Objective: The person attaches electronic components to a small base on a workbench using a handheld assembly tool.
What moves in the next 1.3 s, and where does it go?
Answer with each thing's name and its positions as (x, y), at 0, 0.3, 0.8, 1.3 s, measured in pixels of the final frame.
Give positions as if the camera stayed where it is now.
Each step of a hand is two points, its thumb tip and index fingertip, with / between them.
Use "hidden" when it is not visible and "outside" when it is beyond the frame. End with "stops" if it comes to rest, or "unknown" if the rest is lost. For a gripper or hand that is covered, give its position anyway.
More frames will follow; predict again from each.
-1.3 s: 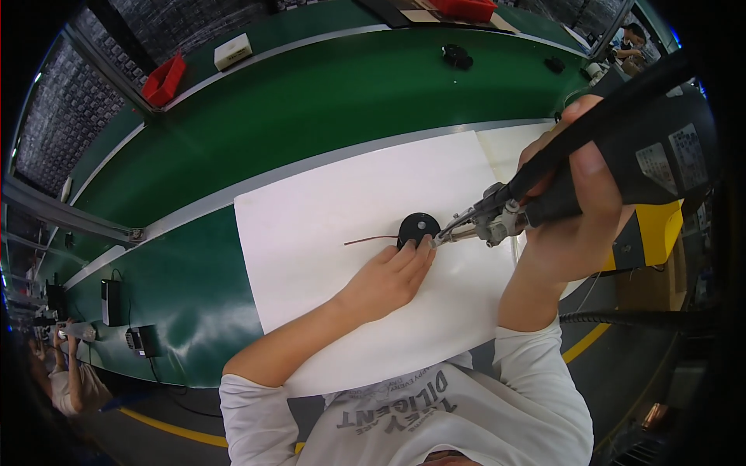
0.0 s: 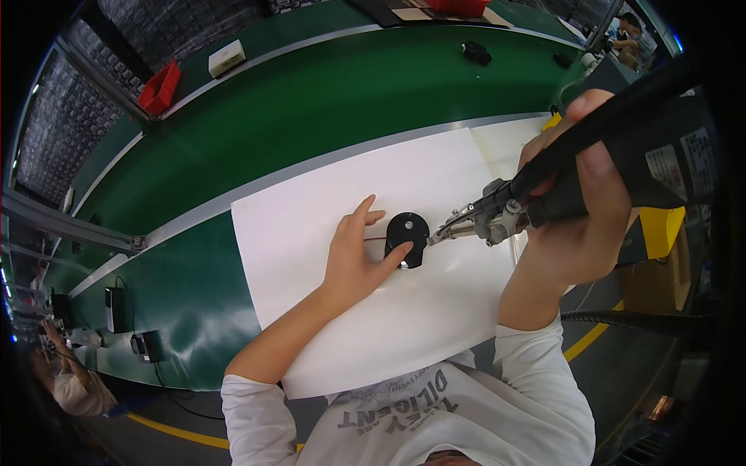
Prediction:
left hand: (406, 247)/(378, 199) (407, 238)/(382, 195) (401, 234)/(380, 196) (399, 268)/(416, 247)

